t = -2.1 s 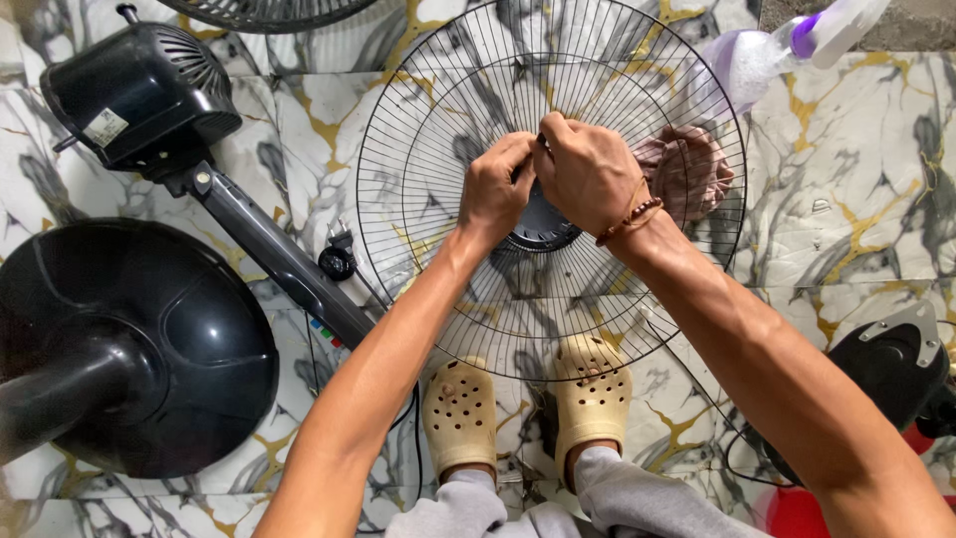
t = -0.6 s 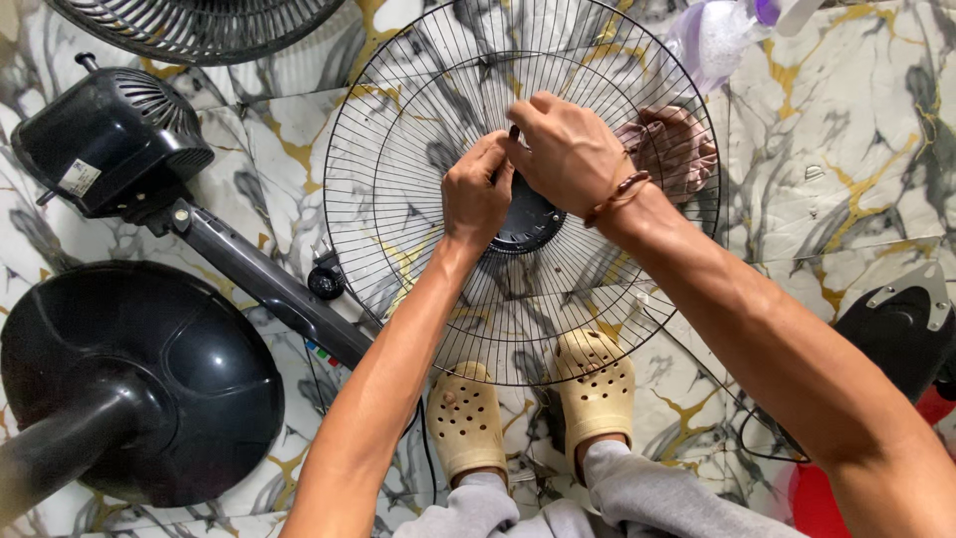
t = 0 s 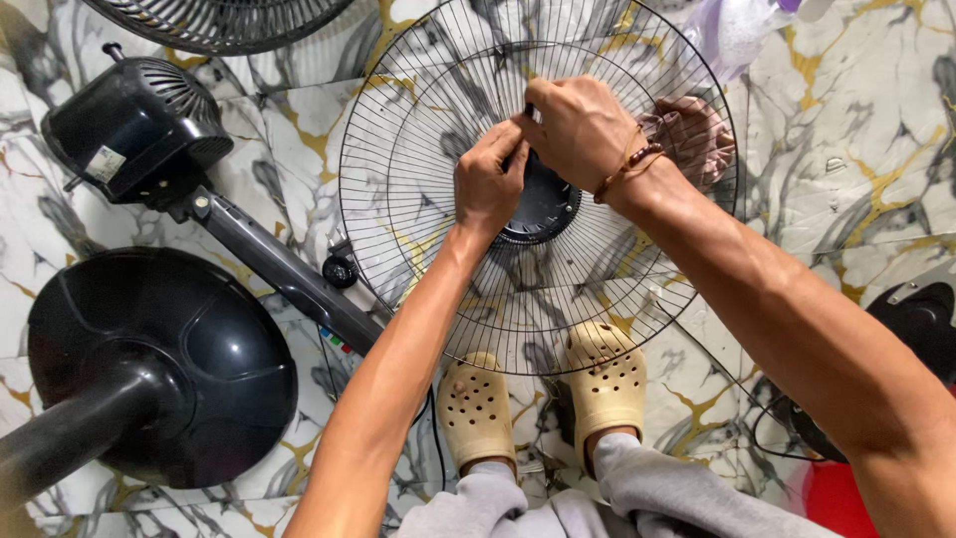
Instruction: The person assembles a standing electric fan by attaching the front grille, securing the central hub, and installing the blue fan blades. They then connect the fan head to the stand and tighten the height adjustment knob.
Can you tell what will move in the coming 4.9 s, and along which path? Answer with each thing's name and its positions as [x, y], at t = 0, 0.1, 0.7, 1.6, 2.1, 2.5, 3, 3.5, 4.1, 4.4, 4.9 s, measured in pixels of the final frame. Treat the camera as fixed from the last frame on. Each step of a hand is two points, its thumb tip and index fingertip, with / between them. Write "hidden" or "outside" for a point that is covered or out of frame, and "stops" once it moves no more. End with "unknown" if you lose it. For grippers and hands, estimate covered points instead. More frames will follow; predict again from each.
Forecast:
wire front fan grille: [536, 182] [536, 181] [534, 184] [539, 181] [539, 185] [540, 185] [532, 179] [414, 44] [461, 129] [481, 153] [485, 131]
black-handled screwdriver: [529, 112] [519, 113] [521, 119] [527, 114] [588, 111] [642, 108] [719, 104] [650, 174] [781, 138] [623, 212] [665, 180]
pinkish-brown cloth: [692, 140] [692, 140] [692, 140] [692, 140] [692, 140] [692, 140] [692, 140] [716, 179] [745, 184] [737, 204] [737, 204]
left hand: [525, 140]/[524, 123] [523, 137]/[525, 119] [520, 146]/[522, 129] [527, 145]/[530, 129] [527, 155]/[530, 125] [530, 157]/[532, 120] [575, 235]/[555, 220] [413, 63]/outside [411, 156]/[437, 131] [522, 267]/[542, 267] [553, 266]/[575, 289]
right hand: [523, 118]/[545, 117] [523, 114]/[525, 103] [520, 127]/[537, 117] [521, 118]/[540, 108] [516, 118]/[545, 117] [558, 96]/[590, 122] [751, 112]/[740, 117] [673, 179]/[682, 184] [809, 149]/[768, 143] [651, 215]/[639, 236] [680, 192]/[652, 201]

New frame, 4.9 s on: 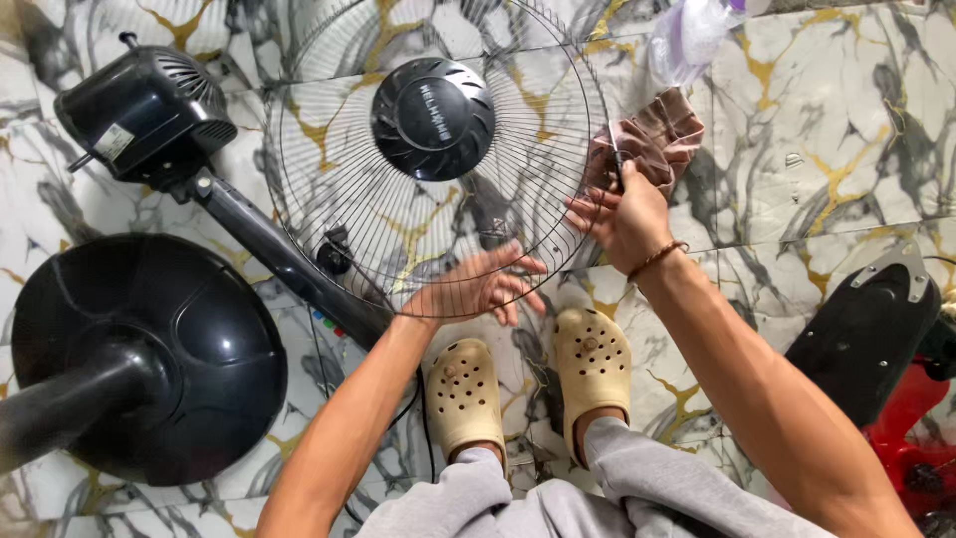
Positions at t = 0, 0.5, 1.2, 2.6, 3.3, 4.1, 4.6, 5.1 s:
wire front fan grille: [433, 123] [517, 110] [500, 107] [509, 138] [488, 113] stops
black-handled screwdriver: [618, 161] [680, 107] [562, 123] [613, 113] [722, 125] [628, 195] stops
left hand: [513, 249]/[539, 272] [468, 267]/[462, 281] [524, 173]/[466, 83] [545, 213]/[519, 138] [599, 197]/[588, 129] [445, 184]/[418, 142] [237, 338]/[194, 329] [211, 365]/[184, 357]
right hand: [634, 171]/[609, 183] [683, 115]/[679, 126] [568, 137]/[578, 140] [630, 128]/[630, 130] [725, 132]/[725, 144] [458, 151]/[463, 137] [258, 281]/[257, 266] [249, 309]/[236, 294]

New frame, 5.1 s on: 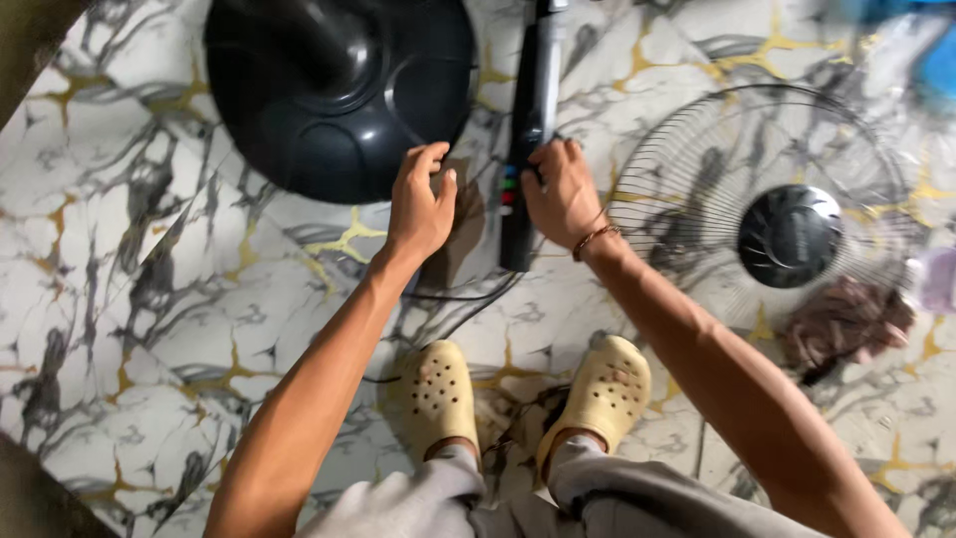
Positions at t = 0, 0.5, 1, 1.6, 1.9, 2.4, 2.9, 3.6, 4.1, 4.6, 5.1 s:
black fan stand with round base: [326, 45] [326, 45] [361, 42] [332, 80] [305, 124] [273, 140] [296, 165] [270, 140] [220, 184] [215, 196] [249, 188]
black fan motor head with neck: [547, 22] [547, 22] [547, 22] [547, 22] [547, 22] [547, 22] [547, 22] outside outside outside outside
left hand: [451, 172]/[445, 146] [369, 138]/[308, 102] [358, 47]/[303, 21] [335, 99]/outside [339, 118]/[325, 25] [383, 147]/[384, 92] [457, 158]/[469, 118] [455, 175]/[466, 162] [446, 180]/[437, 150] [429, 174]/[419, 140] [464, 157]/[455, 128]
right hand: [529, 173]/[537, 156] [371, 124]/[397, 71] [309, 68]/[340, 1] [354, 37]/[362, 3] [422, 3]/[426, 8] [468, 44]/[447, 71] [479, 148]/[481, 182] [558, 108]/[557, 119] outside/[562, 38] outside/[611, 13] [530, 86]/[544, 124]

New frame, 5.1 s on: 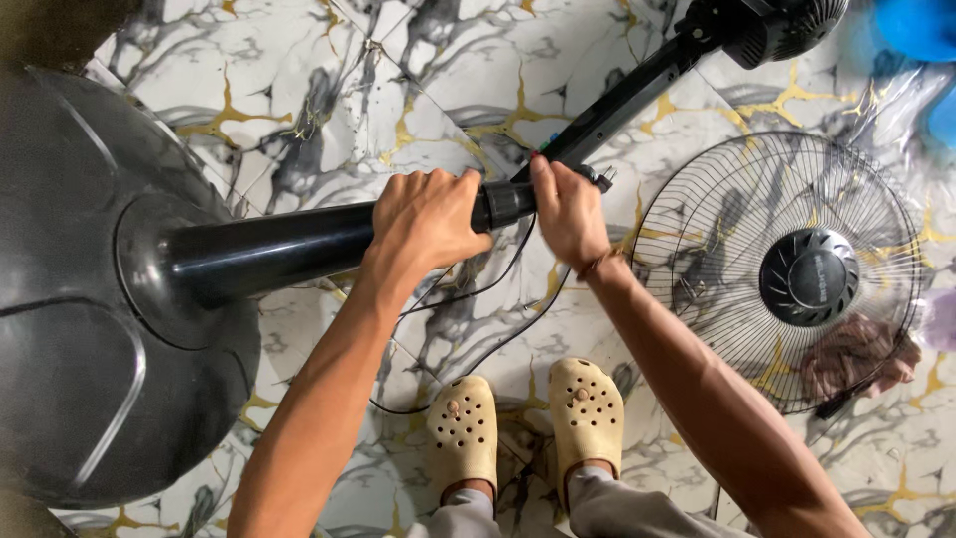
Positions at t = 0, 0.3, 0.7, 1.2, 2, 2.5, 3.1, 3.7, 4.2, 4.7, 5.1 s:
black fan stand with round base: [239, 257] [255, 259] [248, 255] [237, 245] [208, 253] [178, 277] [178, 324] [125, 356] [99, 388] [95, 383] [65, 368]
left hand: [472, 235]/[462, 204] [483, 237]/[474, 201] [475, 238]/[466, 210] [493, 235]/[501, 208] [476, 230]/[471, 196] [435, 233]/[432, 197] [439, 257]/[431, 238] [437, 248]/[417, 235] [392, 238]/[370, 228] [381, 240]/[370, 209] [373, 238]/[367, 197]
right hand: [539, 163]/[550, 195] [554, 157]/[563, 200] [561, 157]/[563, 198] [558, 246]/[550, 208] [570, 202]/[573, 207] [515, 212]/[539, 190] [524, 156]/[515, 163] [565, 144]/[583, 122] [602, 84]/[598, 98] [605, 72]/[605, 85] [606, 71]/[613, 91]

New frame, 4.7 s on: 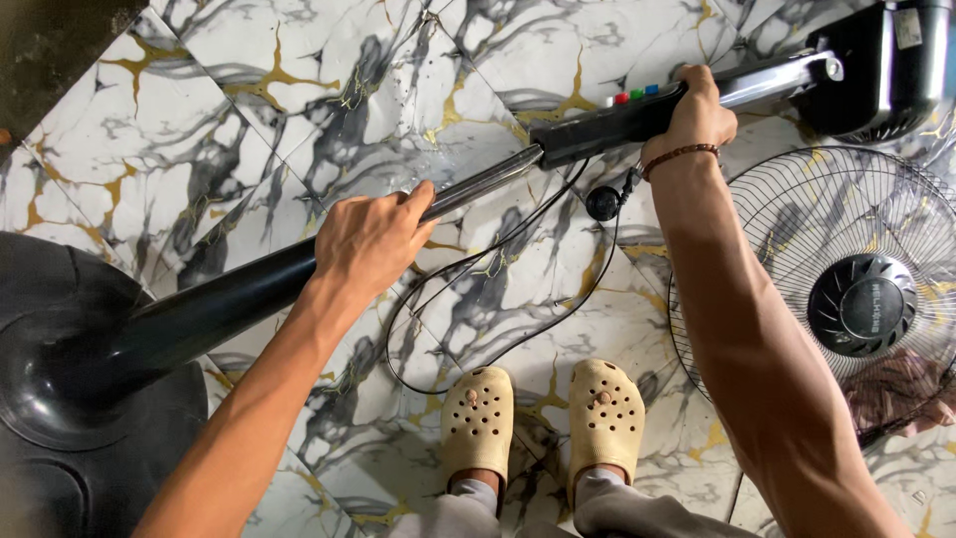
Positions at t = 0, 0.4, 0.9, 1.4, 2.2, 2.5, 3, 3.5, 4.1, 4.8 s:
black fan stand with round base: [146, 341] [119, 323] [109, 289] [132, 305] [131, 273] [122, 266] [130, 276] [136, 272] [155, 251] [171, 244]
black fan motor head with neck: [802, 70] [807, 73] [804, 79] [805, 89] [814, 84] [812, 100] [817, 103] [827, 109] [838, 95] [856, 93]
left hand: [434, 223]/[426, 190] [425, 221]/[424, 177] [429, 205]/[426, 180] [463, 220]/[454, 184] [454, 189]/[455, 178] [450, 214]/[432, 207] [456, 221]/[437, 213] [463, 213]/[450, 204] [488, 187]/[477, 170] [494, 193]/[482, 179]
right hand: [689, 67]/[685, 82] [692, 66]/[693, 89] [696, 73]/[697, 95] [688, 84]/[704, 123] [740, 75]/[672, 97] [709, 96]/[661, 118] [762, 109]/[690, 115] [757, 100]/[706, 110] [738, 103]/[691, 110] [713, 109]/[680, 119]

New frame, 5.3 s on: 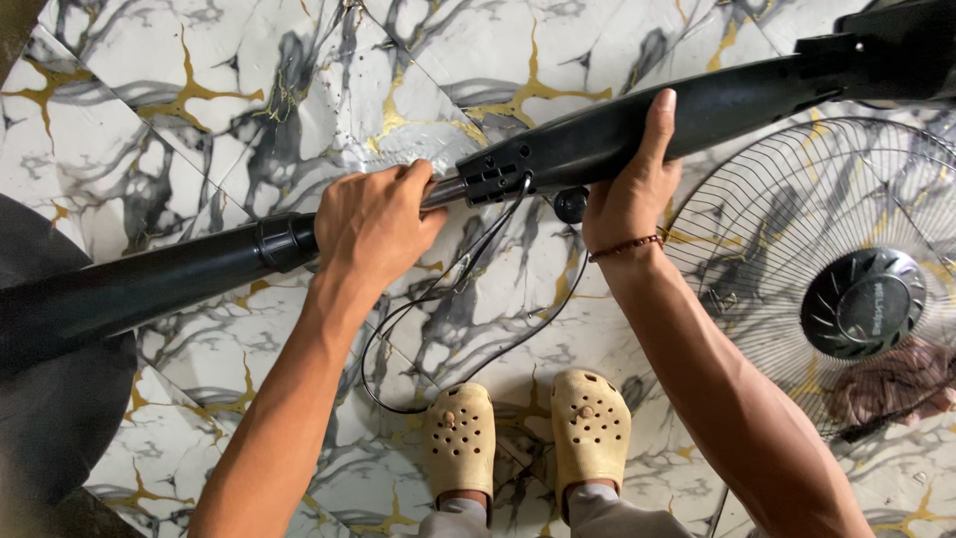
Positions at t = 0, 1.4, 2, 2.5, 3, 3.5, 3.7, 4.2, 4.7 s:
black fan stand with round base: [82, 303] [39, 283] [52, 236] [68, 346] [40, 357] [42, 343] stops
black fan motor head with neck: [810, 75] [785, 52] [638, 56] [678, 53] [702, 28] [682, 15] stops
small screw: hidden hidden hidden hidden [467, 116] [451, 129] [452, 130] [458, 128] [468, 124]
left hand: [436, 208]/[420, 191] [468, 177]/[441, 121] [447, 122]/[424, 65] [461, 183]/[428, 124] [457, 175]/[437, 134] [449, 176]/[426, 137] [450, 176]/[428, 137] [459, 179]/[433, 141] [462, 168]/[435, 142]
right hand: [674, 107]/[648, 107] [646, 80]/[606, 101] [529, 256]/[537, 235] [514, 290]/[517, 277] [473, 113]/[474, 96] [465, 134]/[456, 116] [473, 134]/[457, 119] [465, 134]/[476, 122] [462, 131]/[478, 115]

